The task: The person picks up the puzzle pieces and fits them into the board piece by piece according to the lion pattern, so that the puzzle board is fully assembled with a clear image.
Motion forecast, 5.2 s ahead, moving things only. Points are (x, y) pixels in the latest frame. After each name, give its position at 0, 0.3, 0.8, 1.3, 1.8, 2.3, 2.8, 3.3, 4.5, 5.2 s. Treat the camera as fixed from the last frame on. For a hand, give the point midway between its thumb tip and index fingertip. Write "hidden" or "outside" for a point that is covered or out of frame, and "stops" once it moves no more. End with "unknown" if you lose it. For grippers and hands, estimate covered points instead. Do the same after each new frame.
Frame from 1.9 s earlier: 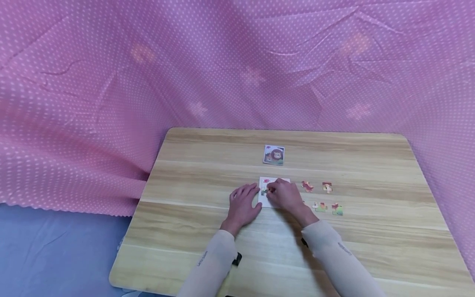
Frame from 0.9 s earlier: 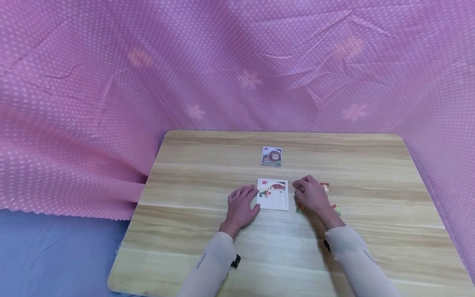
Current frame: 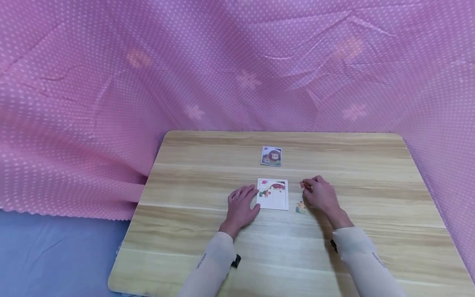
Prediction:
red lion mane puzzle piece: (304, 185) (304, 185) (303, 187) (298, 189) (283, 191) (277, 193) (275, 194) (273, 195) (272, 191) (270, 192)
right hand: (300, 185) (301, 185) (303, 186) (297, 187) (286, 190) (277, 192) (273, 193) (272, 194) (272, 188) (294, 186)

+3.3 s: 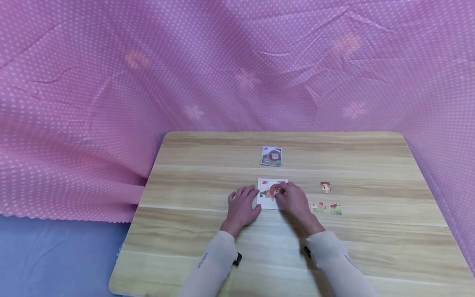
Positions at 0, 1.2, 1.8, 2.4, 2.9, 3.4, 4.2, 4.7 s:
lion face puzzle piece: (325, 187) (325, 187) (325, 187) (323, 186) (322, 185) (322, 185) (316, 188) (306, 187)
right hand: (271, 191) (272, 185) (294, 183) (310, 183) (317, 184) (317, 183) (314, 185) (309, 185)

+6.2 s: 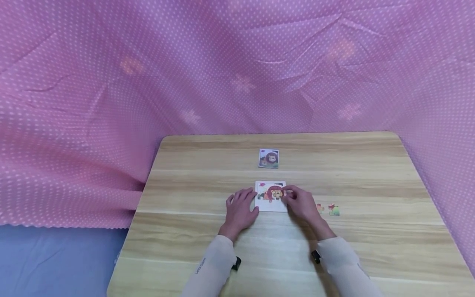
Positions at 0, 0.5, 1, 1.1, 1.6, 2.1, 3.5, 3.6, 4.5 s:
orange and green lion cub puzzle piece: hidden hidden hidden hidden hidden hidden (298, 209) (297, 208) (285, 201)
right hand: (279, 193) (278, 194) (278, 193) (276, 193) (274, 194) (281, 198) (295, 209) (294, 208) (281, 199)

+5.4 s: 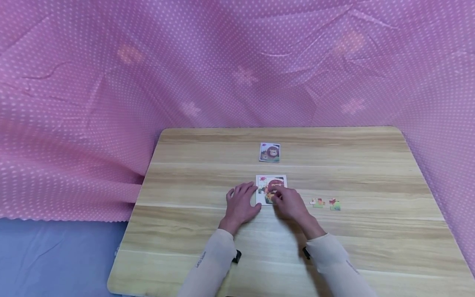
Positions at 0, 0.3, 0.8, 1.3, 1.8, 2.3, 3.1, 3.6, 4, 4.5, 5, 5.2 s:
right hand: (268, 194) (264, 194) (259, 195) (260, 196) (260, 197) (260, 196) (266, 195) (285, 199) (297, 202) (312, 205) stops

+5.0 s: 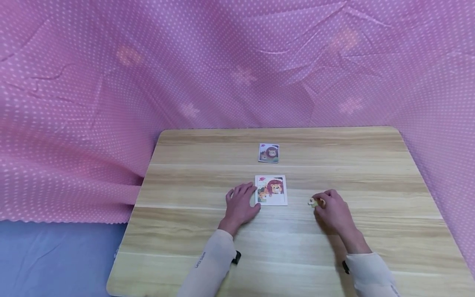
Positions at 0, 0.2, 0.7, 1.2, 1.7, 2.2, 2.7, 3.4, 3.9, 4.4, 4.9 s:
white, orange and green puzzle piece: (315, 202) (312, 202) (304, 198) (293, 196) (282, 196) (275, 197) (271, 198) stops
right hand: (312, 202) (310, 201) (302, 196) (293, 195) (281, 194) (273, 196) (269, 196) stops

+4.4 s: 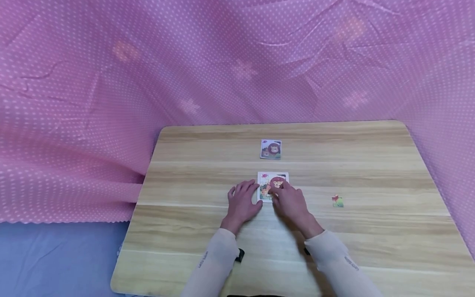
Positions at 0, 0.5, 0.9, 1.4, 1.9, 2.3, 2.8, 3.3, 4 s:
red and green corner puzzle piece: (338, 200) (338, 200) (338, 200) (338, 200) (337, 200) (337, 200) (340, 200) (341, 198) (324, 195)
right hand: (267, 194) (268, 195) (281, 191) (300, 194) (323, 196) (331, 200) (334, 201) (333, 200) (322, 193)

